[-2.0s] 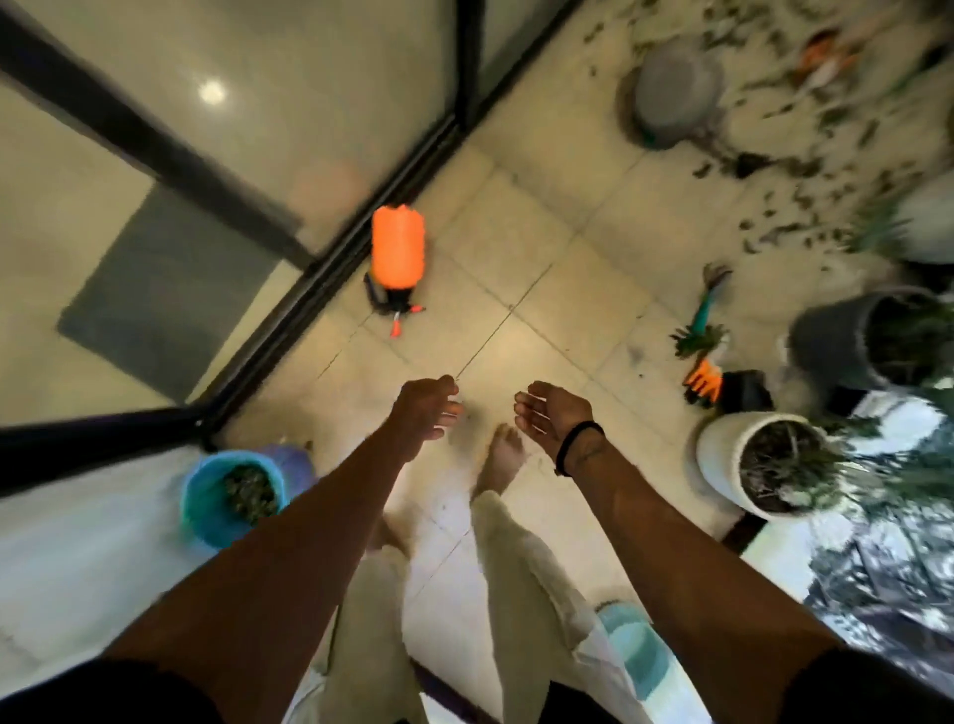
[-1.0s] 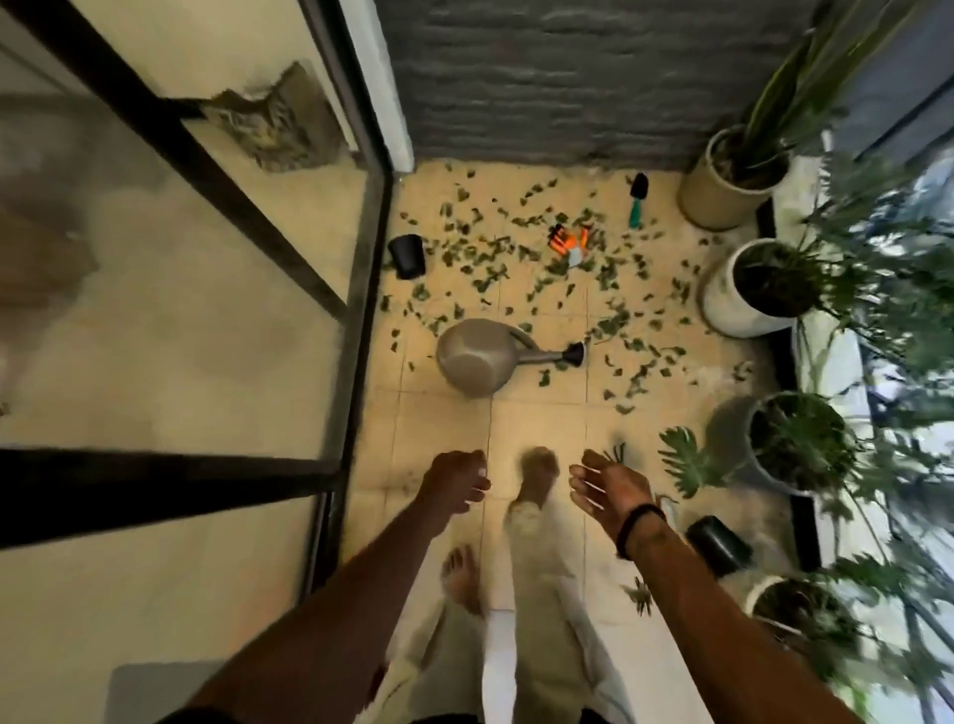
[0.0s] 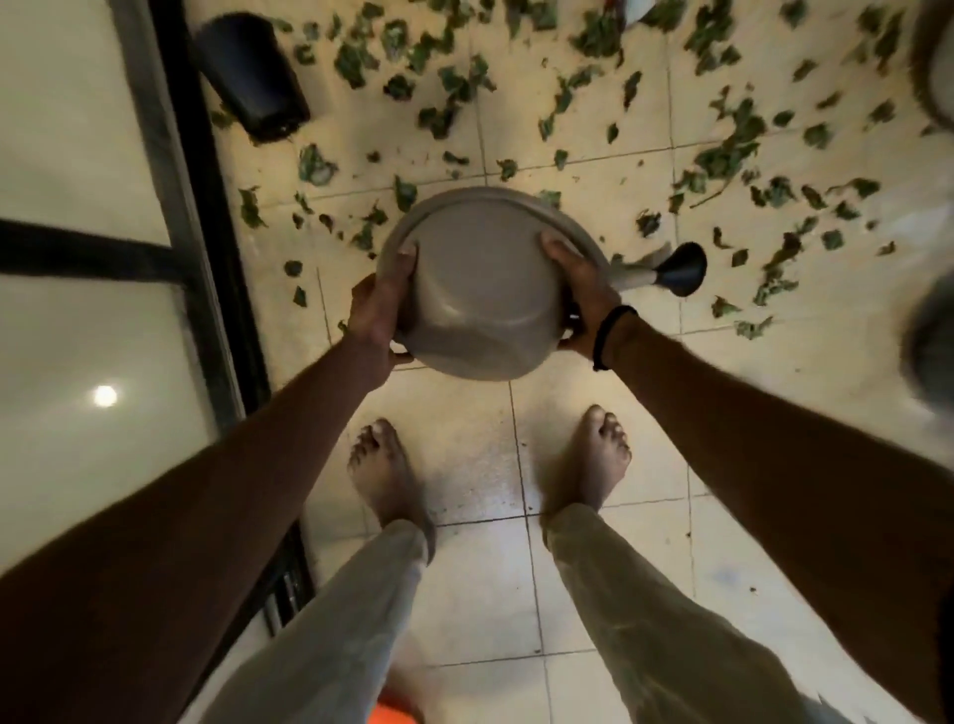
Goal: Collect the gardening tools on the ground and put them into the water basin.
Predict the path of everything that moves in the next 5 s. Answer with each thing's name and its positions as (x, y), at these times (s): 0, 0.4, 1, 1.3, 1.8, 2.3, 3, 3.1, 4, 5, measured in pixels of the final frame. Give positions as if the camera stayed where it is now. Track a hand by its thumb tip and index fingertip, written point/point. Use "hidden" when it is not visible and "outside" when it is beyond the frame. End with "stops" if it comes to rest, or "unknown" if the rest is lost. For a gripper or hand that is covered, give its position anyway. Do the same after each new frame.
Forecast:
gray watering can: (484, 284) (686, 483) (781, 566) (761, 525) (761, 525) (761, 525) (761, 525) (761, 525) (761, 525) hidden
teal-handled weeder: hidden (471, 319) (471, 319) (471, 319) (459, 315) (507, 413) stops
handful of green leaves: hidden hidden hidden hidden hidden hidden hidden hidden (623, 263) (636, 228)
left hand: (415, 245)/(398, 272) (720, 439)/(650, 395) (755, 535)/(711, 520) (557, 358)/(525, 352) (452, 313)/(458, 287) (389, 333)/(346, 323) (485, 266)/(450, 229) (526, 272)/(505, 232) (586, 234)/(568, 191) (626, 241)/(617, 190)
right hand: (540, 239)/(546, 272) (777, 500)/(713, 486) (792, 561)/(813, 564) (666, 401)/(674, 397) (466, 334)/(465, 307) (495, 357)/(512, 301) (558, 282)/(592, 253) (553, 280)/(579, 249) (722, 299)/(756, 294) (657, 208)/(685, 185)

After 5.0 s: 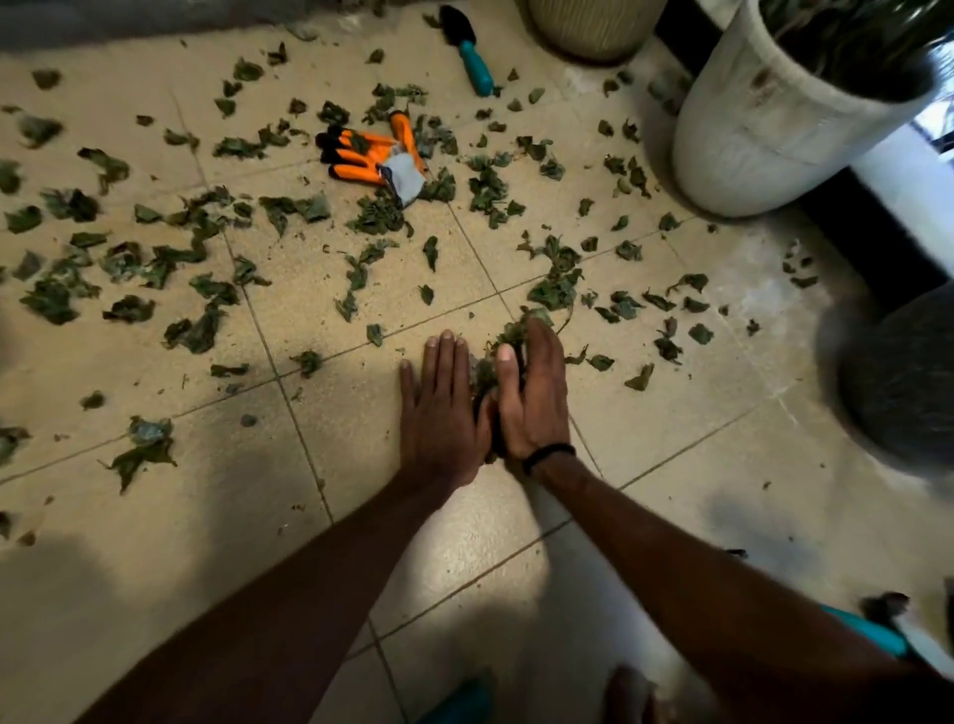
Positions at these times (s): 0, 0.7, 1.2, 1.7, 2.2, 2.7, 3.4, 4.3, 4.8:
handful of green leaves: (495, 381) (551, 349) (555, 343) (585, 353) (565, 345) (540, 294) (551, 282) (547, 286) (545, 293)
left hand: (491, 399)/(456, 346) (561, 351)/(523, 311) (564, 354)/(533, 299) (569, 339)/(536, 303) (540, 322)/(515, 295) (477, 454)/(425, 413) (537, 287)/(487, 250) (516, 217)/(481, 187) (515, 211)/(475, 185)
right hand: (506, 348)/(527, 318) (786, 280)/(812, 289) (761, 241)/(775, 243) (652, 349)/(658, 324) (534, 418)/(582, 360) (548, 363)/(587, 311) (716, 221)/(736, 235) (565, 214)/(554, 176) unknown

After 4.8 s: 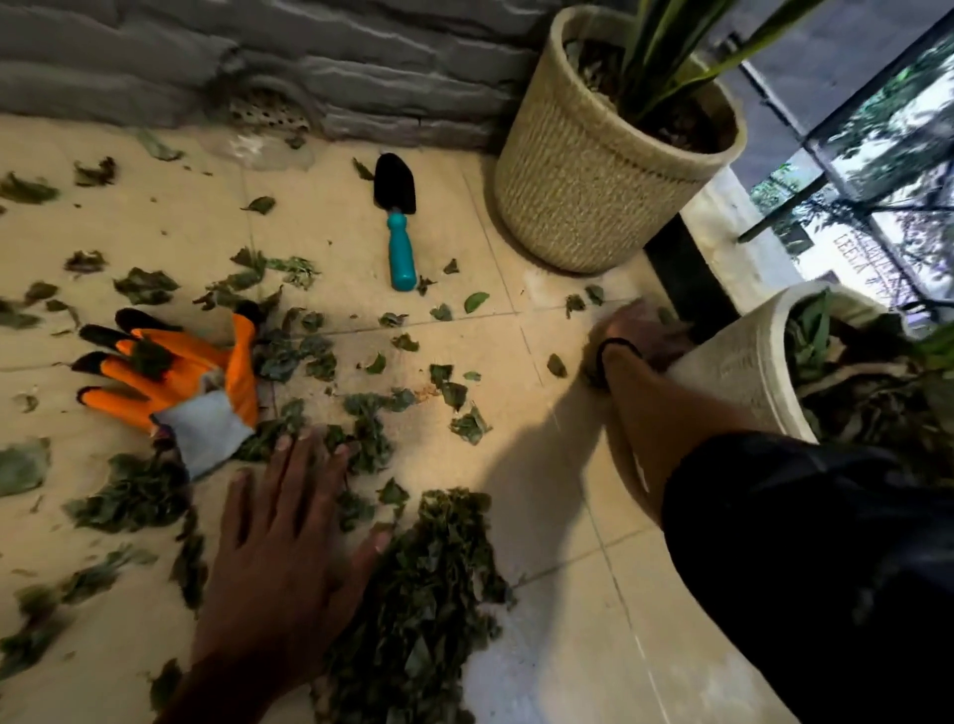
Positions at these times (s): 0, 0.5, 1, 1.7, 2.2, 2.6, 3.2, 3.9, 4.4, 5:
orange and gray gardening glove: (176, 387) (176, 387) (176, 387) (503, 360) (589, 475) stops
left hand: (375, 532)/(335, 452) (370, 525)/(331, 445) (262, 508)/(223, 440) (531, 302)/(538, 318) (292, 460)/(244, 403) (198, 440)/(145, 379) (148, 430)/(78, 370) (137, 409)/(72, 353) (124, 405)/(59, 352) (95, 410)/(58, 353)

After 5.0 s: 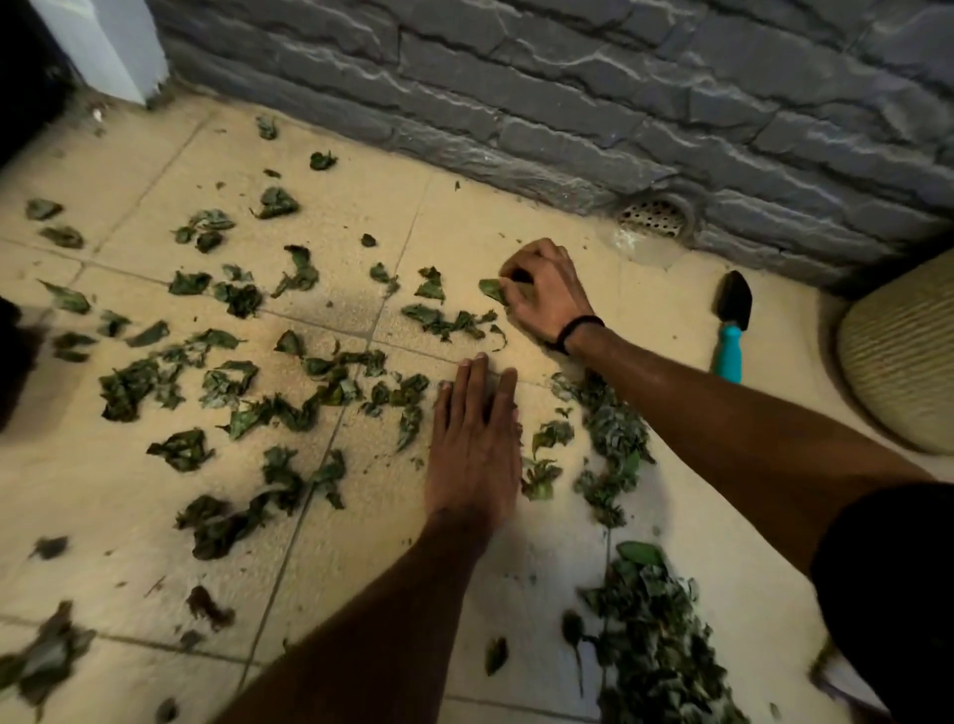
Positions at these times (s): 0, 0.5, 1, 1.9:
handful of green leaves: (656, 642) (656, 642) (624, 675) (594, 569)
left hand: (511, 417)/(503, 367) (549, 458)/(551, 417) (566, 508)/(538, 430) (620, 606)/(641, 563)
right hand: (504, 284)/(505, 280) (670, 449)/(663, 437) (598, 548)/(570, 500) (713, 616)/(654, 560)

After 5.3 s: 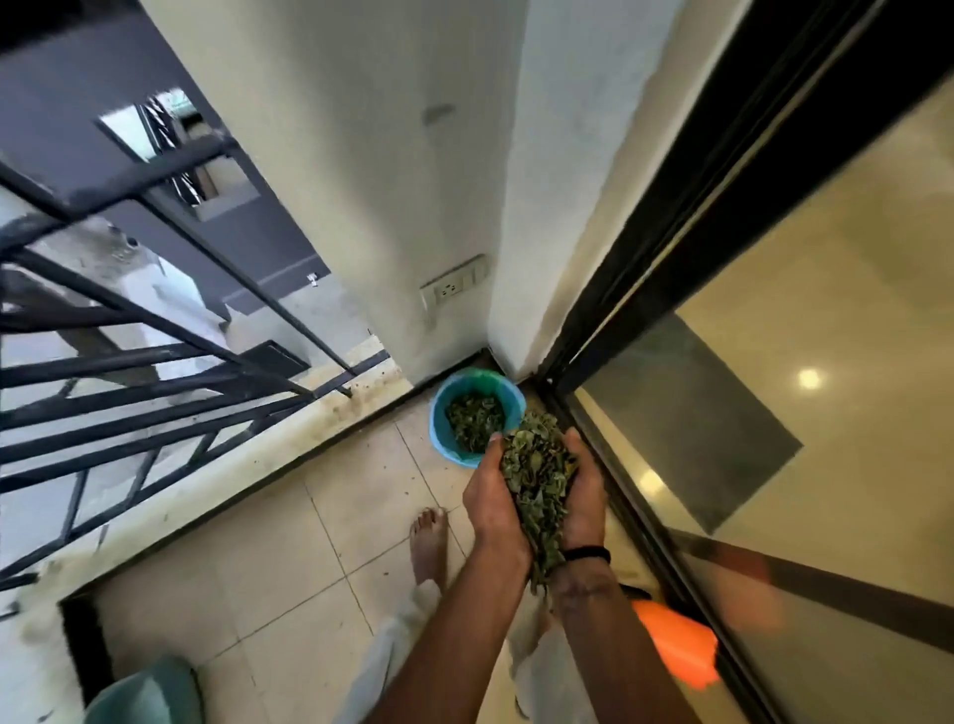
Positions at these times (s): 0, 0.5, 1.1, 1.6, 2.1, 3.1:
handful of green leaves: (538, 485) (504, 448) (476, 418) (476, 418) hidden hidden

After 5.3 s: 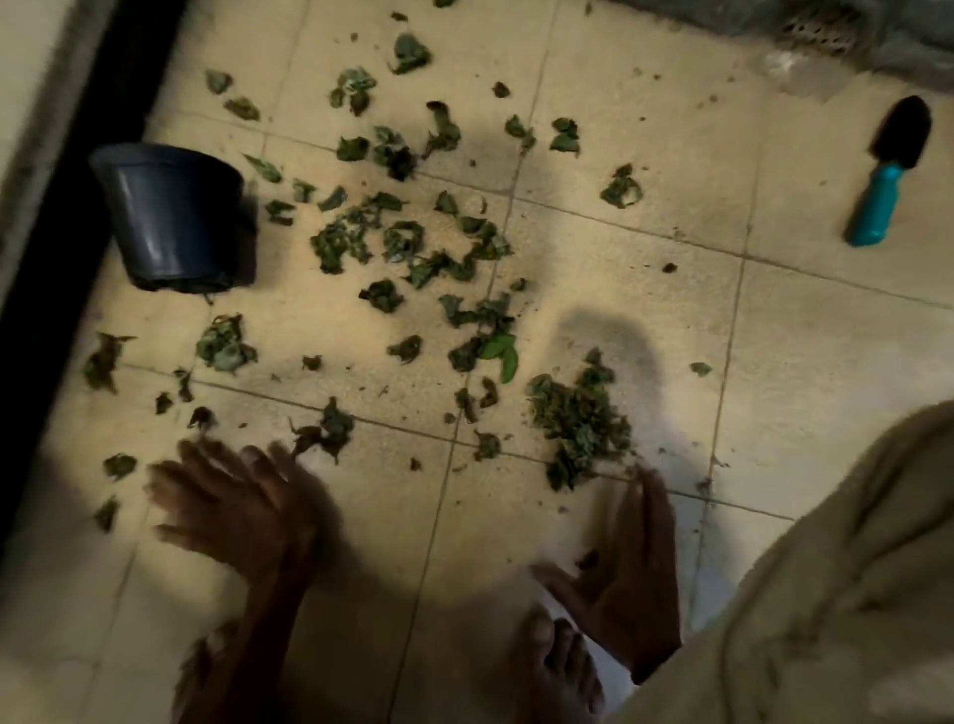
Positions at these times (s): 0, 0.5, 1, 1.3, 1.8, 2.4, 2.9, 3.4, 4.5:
small black plastic pot: (174, 216) (174, 216) (174, 216) (174, 216) (183, 182) (1, 456) stops
pile of green leaves: (522, 366) (522, 366) (485, 339) (441, 316) (441, 316) (441, 316) (437, 314) (426, 306) (431, 299)

